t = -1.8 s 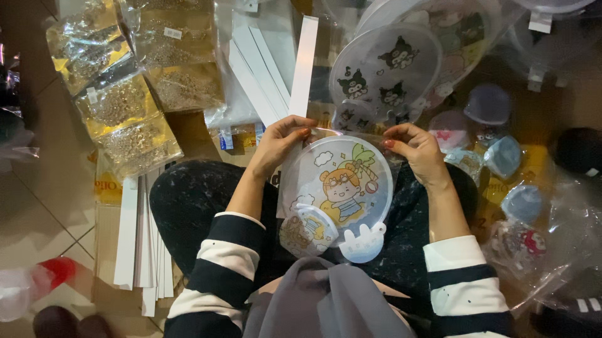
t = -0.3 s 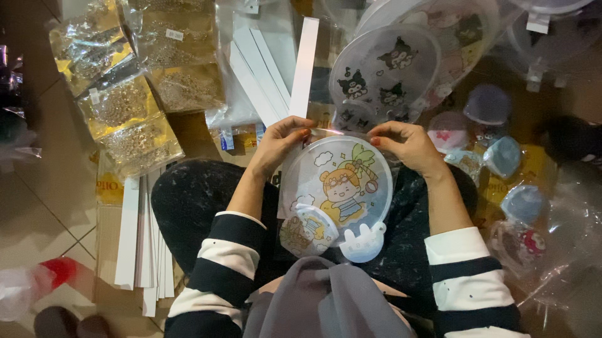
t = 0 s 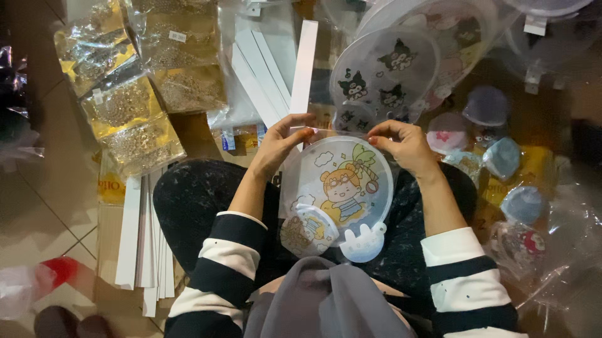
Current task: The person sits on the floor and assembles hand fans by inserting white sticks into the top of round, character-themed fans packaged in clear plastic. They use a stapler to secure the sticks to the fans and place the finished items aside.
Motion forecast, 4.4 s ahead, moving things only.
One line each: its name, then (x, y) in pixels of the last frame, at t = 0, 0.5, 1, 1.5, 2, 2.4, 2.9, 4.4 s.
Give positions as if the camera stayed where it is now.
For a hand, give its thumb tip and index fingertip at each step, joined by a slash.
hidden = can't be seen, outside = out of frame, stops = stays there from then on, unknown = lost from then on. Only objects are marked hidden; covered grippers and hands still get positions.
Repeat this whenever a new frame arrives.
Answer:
long white flat stick: (305, 70) (287, 60) (337, 58) (345, 61) (346, 63) (341, 63) (343, 64) (366, 70)
left hand: (313, 131)/(313, 116) (306, 126)/(307, 125) (335, 137)/(333, 133) (326, 136)/(330, 132) (326, 132)/(327, 132) (332, 132)/(333, 131) (329, 134)/(330, 130) (329, 135)/(334, 137)
right hand: (368, 141)/(370, 133) (367, 137)/(365, 130) (359, 139)/(353, 132) (360, 145)/(358, 140) (361, 138)/(354, 136) (362, 140)/(354, 135) (356, 137)/(354, 132) (354, 139)/(348, 136)

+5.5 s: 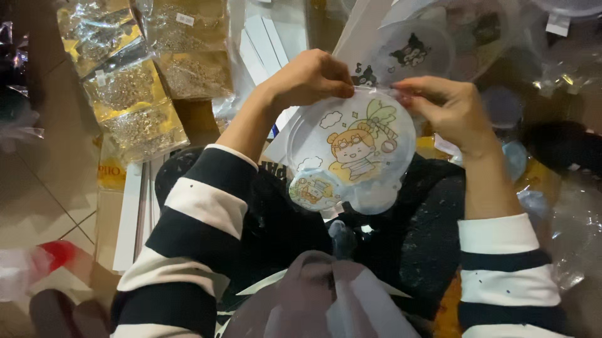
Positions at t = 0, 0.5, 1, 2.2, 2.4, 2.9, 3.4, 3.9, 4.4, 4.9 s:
bagged round fan with cartoon girl: (351, 148) (352, 153) (350, 153) (352, 160) (352, 161) (355, 161) (354, 162) (357, 166) (358, 166) (374, 164)
long white flat stick: (350, 42) (352, 45) (351, 45) (357, 50) (359, 49) (360, 50) (357, 49) (365, 52) (364, 52) (295, 72)
left hand: (352, 92)/(347, 96) (351, 97)/(350, 98) (348, 97)/(345, 99) (349, 106)/(348, 111) (350, 107)/(348, 112) (356, 103)/(355, 105) (353, 107)/(346, 108) (361, 110)/(361, 108) (358, 110)/(355, 112) (304, 71)/(259, 34)
right hand: (405, 102)/(396, 86) (418, 101)/(407, 92) (408, 109)/(401, 95) (412, 110)/(409, 107) (409, 113)/(404, 109) (402, 108)/(403, 102) (398, 108)/(397, 99) (375, 113)/(374, 106) (369, 109)/(367, 106) (409, 105)/(405, 99)

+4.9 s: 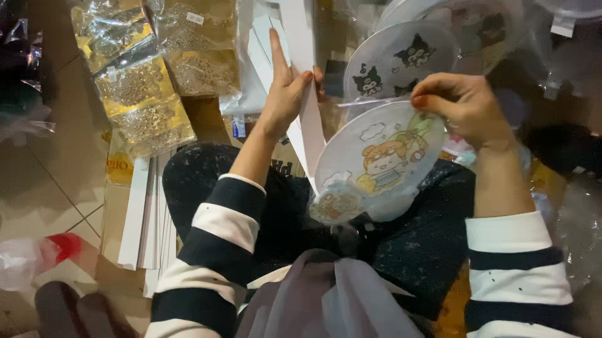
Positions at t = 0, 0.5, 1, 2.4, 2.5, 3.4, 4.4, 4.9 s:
bagged round fan with cartoon girl: (378, 161) (378, 172) (376, 174) (375, 175) (375, 175) (363, 161) (358, 141) (356, 134)
long white flat stick: (303, 70) (304, 80) (314, 82) (323, 83) (323, 83) (369, 53) (383, 48) (382, 49)
left hand: (311, 69)/(268, 33) (309, 98)/(309, 104) (316, 103)/(319, 107) (321, 108)/(327, 104) (321, 109)/(327, 104) (331, 133)/(344, 133) (328, 114)/(351, 116) (326, 126)/(347, 122)
right hand: (414, 104)/(411, 97) (415, 118)/(416, 117) (413, 120)/(410, 118) (410, 120)/(407, 118) (410, 121)/(409, 118) (373, 83)/(370, 70) (382, 71)/(389, 63) (381, 68)/(387, 60)

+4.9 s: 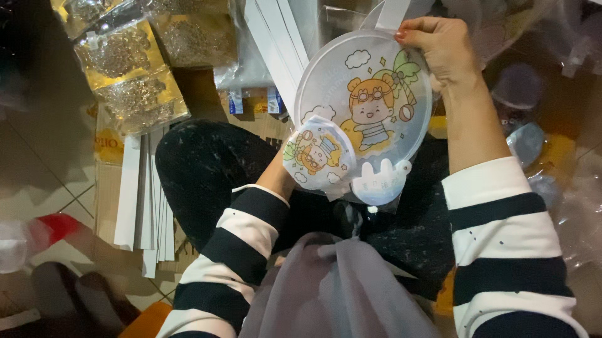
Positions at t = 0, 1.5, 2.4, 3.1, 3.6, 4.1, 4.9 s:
bagged round fan with cartoon girl: (361, 113) (383, 99) (362, 98) (362, 107) (358, 89) (347, 73) (333, 80)
long white flat stick: (393, 15) outside outside (393, 0) outside outside outside
left hand: (329, 103)/(350, 99) (275, 29)/(292, 24) (370, 54)/(364, 50) (365, 49)/(372, 43) (359, 11)/(356, 12) outside/(277, 6) (271, 6)/(274, 13)
right hand: (392, 37)/(399, 29) (443, 25)/(450, 20) (425, 79)/(429, 41) (450, 70)/(449, 67) (485, 32)/(483, 7) (446, 103)/(393, 83) (395, 143)/(376, 120)

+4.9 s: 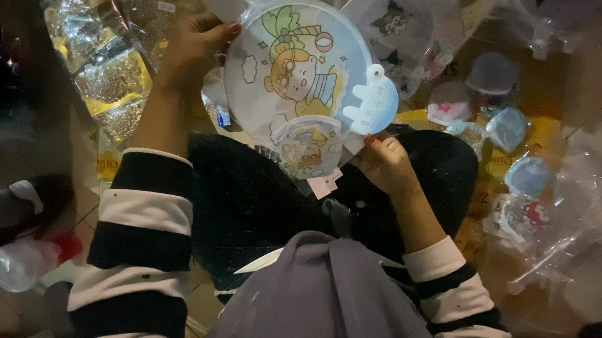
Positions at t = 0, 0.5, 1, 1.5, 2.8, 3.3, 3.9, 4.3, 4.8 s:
bagged round fan with cartoon girl: (303, 84) (273, 70) (310, 88) (361, 108) (365, 139) (371, 131) (342, 80) (354, 78) (345, 65)
long white flat stick: (226, 9) (217, 9) (283, 5) (413, 28) (468, 89) (452, 53) outside outside outside
metal and red stapler: hidden hidden (395, 101) (444, 102) (398, 112) (406, 100) (503, 115) (479, 116) (399, 111)
left hand: (238, 25)/(243, 31) (226, 27)/(231, 26) (290, 57)/(272, 47) (336, 88)/(330, 84) (360, 132)/(367, 104) (364, 124)/(372, 85) (321, 51)/(324, 34) (357, 27)/(358, 16) (352, 8)/(346, 1)
right hand: (367, 137)/(350, 118) (375, 122)/(383, 110) (397, 107)/(399, 99) (412, 130)/(448, 80) (387, 126)/(399, 96) (385, 104)/(402, 90) (494, 113)/(505, 107) (459, 111)/(477, 111) (396, 121)/(407, 107)

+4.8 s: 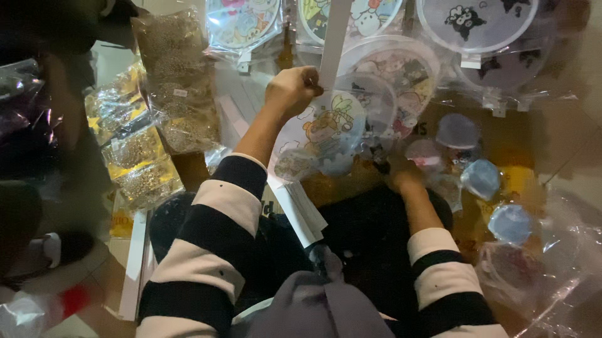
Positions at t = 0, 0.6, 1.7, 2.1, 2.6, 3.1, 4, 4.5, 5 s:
bagged round fan with cartoon girl: (322, 133) (343, 131) (368, 114) (376, 108) (370, 106) (349, 132) stops
long white flat stick: (334, 42) (342, 37) (355, 35) (329, 21) (348, 21) (347, 46) stops
metal and red stapler: (381, 165) hidden hidden (384, 179) (384, 179) hidden hidden hidden hidden
bagged purple fan with black Kuromi characters: (372, 108) (372, 108) (407, 98) (511, 115) (482, 108) (382, 125) (330, 215) stops
left hand: (323, 91)/(318, 86) (324, 92)/(321, 88) (341, 88)/(337, 85) (340, 83)/(336, 81) (341, 82)/(334, 68) (336, 112)/(330, 83) (318, 166)/(322, 158) (309, 162)/(324, 158) (313, 165)/(325, 153)
right hand: (380, 174)/(390, 161) (401, 128)/(399, 129) (433, 133)/(437, 133) (462, 151)/(464, 156) (454, 141)/(451, 142) (414, 155)/(415, 152) (407, 180)/(409, 165) (399, 190)/(402, 187) (396, 182)/(398, 174)

